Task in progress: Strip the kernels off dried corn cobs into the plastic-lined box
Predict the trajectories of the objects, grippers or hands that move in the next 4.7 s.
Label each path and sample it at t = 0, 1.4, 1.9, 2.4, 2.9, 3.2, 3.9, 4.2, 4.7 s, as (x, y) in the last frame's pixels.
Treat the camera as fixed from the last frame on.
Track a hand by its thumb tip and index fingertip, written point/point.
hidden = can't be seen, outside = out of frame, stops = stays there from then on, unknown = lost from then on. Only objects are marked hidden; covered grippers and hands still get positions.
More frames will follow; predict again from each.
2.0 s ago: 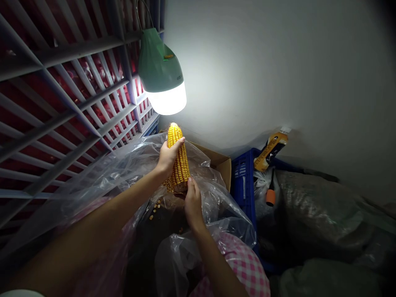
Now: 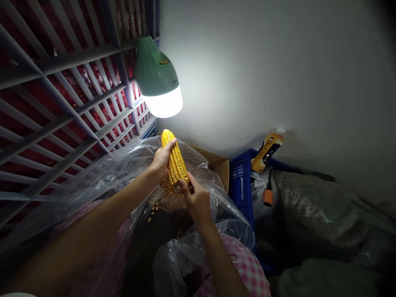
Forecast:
left hand: (178, 139)/(176, 146) (188, 146)/(182, 147) (186, 143)/(181, 146) (182, 142)/(180, 147) (183, 143)/(180, 148) (183, 143)/(179, 148) (181, 138)/(180, 144) (186, 142)/(181, 146) (183, 139)/(178, 142)
right hand: (184, 180)/(183, 173) (183, 190)/(179, 184) (180, 186)/(181, 183) (183, 183)/(181, 173) (184, 183)/(183, 175) (184, 182)/(182, 175) (181, 186)/(183, 170) (180, 190)/(178, 178) (185, 184)/(185, 173)

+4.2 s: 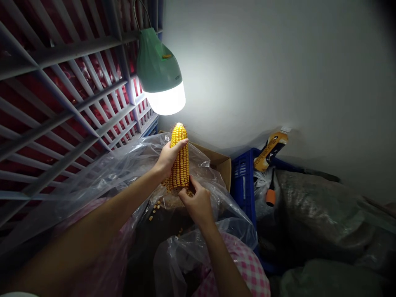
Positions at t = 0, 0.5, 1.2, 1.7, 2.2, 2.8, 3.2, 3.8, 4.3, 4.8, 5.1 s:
yellow dried corn cob: (180, 157) (178, 155) (177, 157) (177, 154) (178, 152) (178, 154) (178, 155) (178, 156) (176, 152) stops
left hand: (189, 141)/(184, 144) (185, 138)/(181, 141) (179, 135)/(182, 141) (179, 133)/(182, 139) (180, 132)/(183, 138) (181, 135)/(183, 141) (180, 135)/(182, 141) (182, 137)/(183, 143) (171, 127)/(178, 134) stops
right hand: (182, 189)/(180, 177) (187, 184)/(187, 171) (192, 175)/(184, 171) (187, 180)/(183, 169) (188, 179)/(186, 169) (184, 182)/(187, 166) (180, 185)/(187, 166) (182, 188)/(187, 168) (185, 182)/(184, 167) (183, 181)/(186, 168) (183, 187)/(184, 169)

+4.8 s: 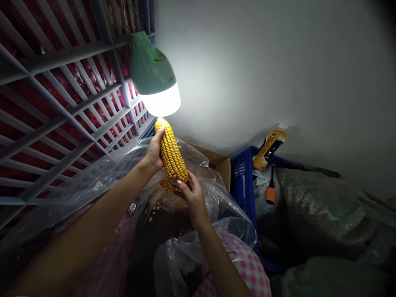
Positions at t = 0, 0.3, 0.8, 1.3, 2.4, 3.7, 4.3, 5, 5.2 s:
left hand: (165, 128)/(174, 134) (167, 127)/(175, 133) (159, 126)/(174, 132) (157, 128)/(173, 135) (167, 130)/(178, 136) (169, 131)/(177, 138) (165, 131)/(176, 139) (172, 133)/(179, 141) (170, 133)/(179, 141)
right hand: (180, 182)/(183, 169) (180, 188)/(181, 169) (183, 183)/(177, 174) (181, 186)/(178, 173) (182, 190)/(180, 178) (181, 183)/(177, 176) stops

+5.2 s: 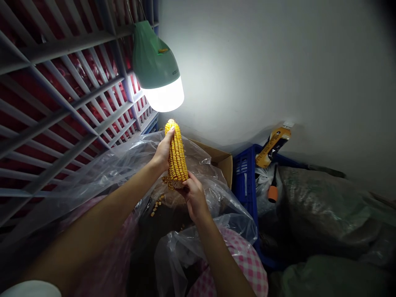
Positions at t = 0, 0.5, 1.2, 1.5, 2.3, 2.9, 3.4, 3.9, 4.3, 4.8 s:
left hand: (172, 129)/(181, 137) (170, 127)/(180, 136) (164, 124)/(180, 132) (163, 126)/(177, 134) (160, 126)/(178, 133) (159, 125)/(178, 130) (155, 125)/(176, 130) (155, 129)/(176, 132) (161, 127)/(180, 134) (159, 126)/(179, 131)
right hand: (183, 182)/(180, 169) (188, 179)/(184, 170) (193, 179)/(186, 165) (188, 180)/(185, 165) (187, 182)/(186, 167) (191, 179)/(189, 165) (193, 177)/(189, 167) (192, 180)/(189, 168) (189, 180)/(185, 170) (190, 177)/(187, 168)

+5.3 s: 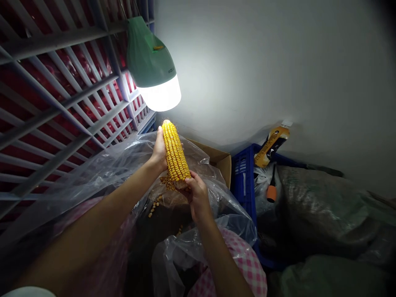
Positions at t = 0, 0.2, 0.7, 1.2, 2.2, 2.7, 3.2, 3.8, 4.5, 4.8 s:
left hand: (159, 127)/(178, 134) (162, 127)/(179, 136) (157, 126)/(177, 131) (171, 133)/(181, 137) (171, 133)/(180, 140) (170, 134)/(179, 140) (168, 133)/(178, 139) (169, 134)/(179, 140) (176, 134)/(183, 141) (170, 133)/(179, 139)
right hand: (186, 178)/(185, 170) (185, 180)/(186, 170) (191, 175)/(187, 164) (200, 176)/(195, 162) (194, 183)/(192, 165) (198, 178)/(193, 166) (202, 176)/(194, 168) (199, 179)/(192, 171) (195, 181)/(190, 173) (195, 181)/(190, 169)

